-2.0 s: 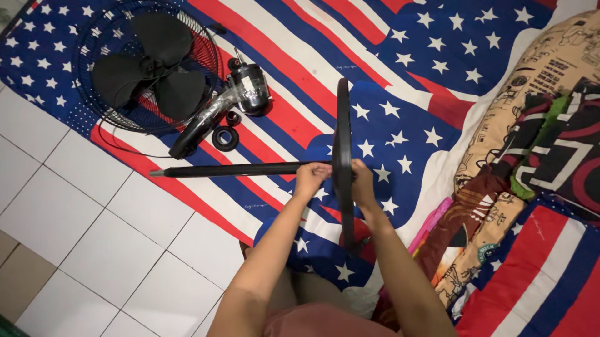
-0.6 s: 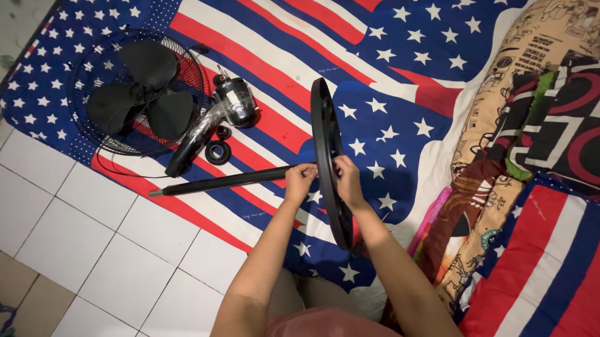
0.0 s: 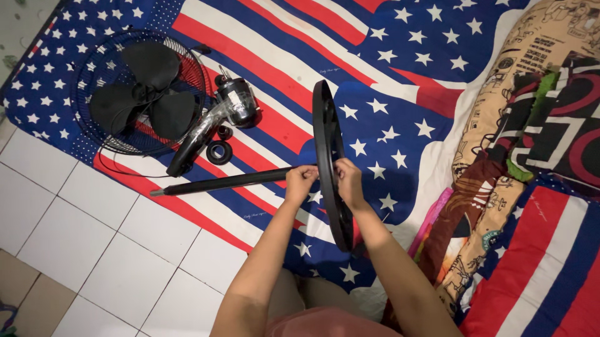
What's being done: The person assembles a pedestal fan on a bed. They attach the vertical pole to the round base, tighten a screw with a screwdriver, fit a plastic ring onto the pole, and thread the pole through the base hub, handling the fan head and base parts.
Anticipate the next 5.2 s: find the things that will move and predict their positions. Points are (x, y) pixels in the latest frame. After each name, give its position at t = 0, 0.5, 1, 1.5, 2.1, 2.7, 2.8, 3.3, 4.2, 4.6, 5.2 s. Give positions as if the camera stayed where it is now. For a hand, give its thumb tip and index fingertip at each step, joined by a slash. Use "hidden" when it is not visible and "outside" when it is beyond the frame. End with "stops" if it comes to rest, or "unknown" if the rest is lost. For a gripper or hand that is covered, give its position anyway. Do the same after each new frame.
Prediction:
black fan stand (round base with pole): (328, 168) (329, 169) (329, 171) (327, 171) (329, 171) (328, 169) (328, 170) (329, 169) (320, 199) stops
small silver bolt: hidden hidden hidden hidden hidden hidden hidden hidden (301, 173) (291, 180) (264, 174)
left hand: (321, 167)/(320, 163) (319, 166)/(319, 161) (310, 161)/(316, 158) (311, 161)/(319, 158) (320, 167)/(320, 160) (319, 164)/(319, 158) (317, 161)/(319, 159) (319, 166)/(321, 160) (297, 178)/(295, 169) (275, 178)/(286, 173) (255, 168)/(268, 163)
right hand: (332, 167)/(331, 160) (357, 153)/(347, 149) (384, 151)/(350, 149) (333, 172)/(324, 166) (324, 177)/(322, 168) (323, 179)/(316, 169) (325, 180)/(319, 170) (349, 178)/(340, 176) (360, 173)/(351, 165) (346, 182)/(346, 174) (267, 192)/(273, 182)

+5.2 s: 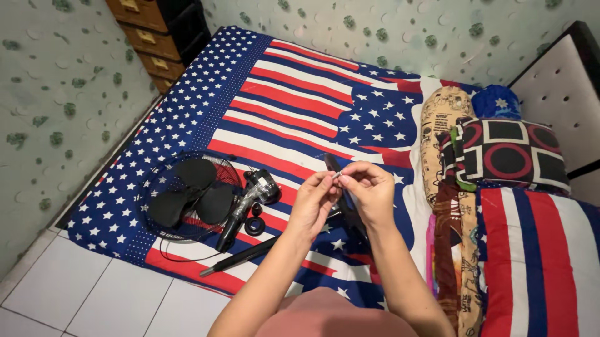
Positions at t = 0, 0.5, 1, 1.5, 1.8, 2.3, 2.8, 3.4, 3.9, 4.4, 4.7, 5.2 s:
small silver bolt: (337, 175) (333, 176) (333, 171) (340, 156) (341, 153) (342, 153) (342, 152) (342, 152) (348, 159) (346, 159) (345, 160) (335, 169)
left hand: (328, 177)/(333, 174) (326, 178)/(330, 174) (328, 176)/(333, 171) (331, 163)/(336, 158) (332, 159)/(336, 154) (334, 157)/(339, 153) (334, 156)/(338, 153) (335, 159)/(339, 152) (340, 164)/(341, 156) (338, 165)/(339, 155) (338, 166)/(339, 157) (329, 171)/(329, 162)
right hand: (344, 178)/(346, 172) (337, 177)/(341, 174) (335, 173)/(338, 163) (378, 156)/(362, 125) (401, 160)/(378, 129) (405, 161)/(387, 132) (396, 157)/(381, 131) (386, 164)/(374, 134) (380, 166)/(378, 136) (393, 169)/(392, 141) (390, 170)/(390, 144) (343, 176)/(350, 160)

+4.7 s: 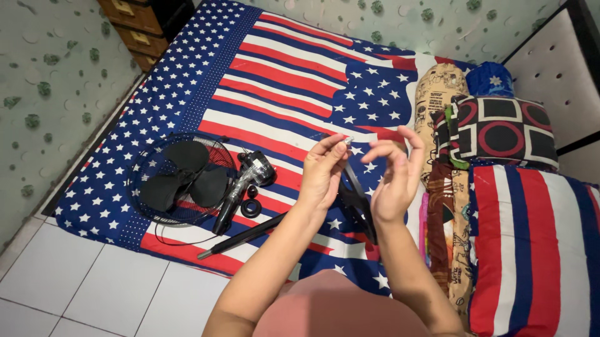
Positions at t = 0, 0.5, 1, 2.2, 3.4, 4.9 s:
black fan stand (round base with pole): (354, 197) (354, 197) (354, 197) (354, 197) (362, 193) (337, 217)
small silver bolt: (348, 140) (337, 150) (294, 162) hidden hidden hidden
left hand: (341, 146)/(341, 137) (331, 152)/(331, 142) (293, 168)/(292, 159) (274, 199)/(276, 202) (261, 215)/(265, 216) (357, 210)/(351, 204)
right hand: (398, 151)/(397, 124) (348, 157)/(356, 140) (296, 170)/(298, 161) (280, 170)/(280, 166) (381, 178)/(395, 159) (376, 254)/(389, 250)

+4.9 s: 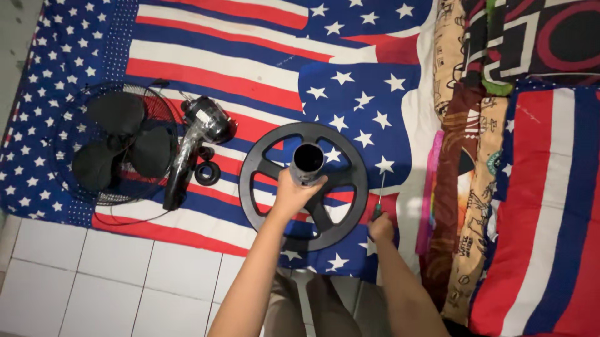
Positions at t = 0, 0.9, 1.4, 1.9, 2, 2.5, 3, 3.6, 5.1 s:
black fan stand (round base with pole): (304, 187) (302, 191) (301, 191) (278, 194) (270, 196) (266, 201) (246, 231) (234, 222) (282, 245)
green-handled screwdriver: (379, 204) (338, 186) (335, 182) (340, 187) (338, 188) (319, 189) (314, 189) (304, 222) (342, 234)
left hand: (325, 181)/(318, 173) (328, 176)/(322, 162) (329, 175)/(323, 161) (303, 175)/(293, 169) (290, 178)/(283, 172) (295, 177)/(285, 168) (248, 197)/(239, 198) (279, 224)/(277, 199) (341, 221)/(320, 188)
right hand: (366, 214)/(384, 209) (336, 187)/(342, 180) (332, 184)/(338, 174) (342, 190)/(347, 182) (340, 192)/(345, 183) (324, 192)/(329, 183) (319, 195)/(329, 187) (305, 226)/(316, 220) (341, 235)/(351, 230)

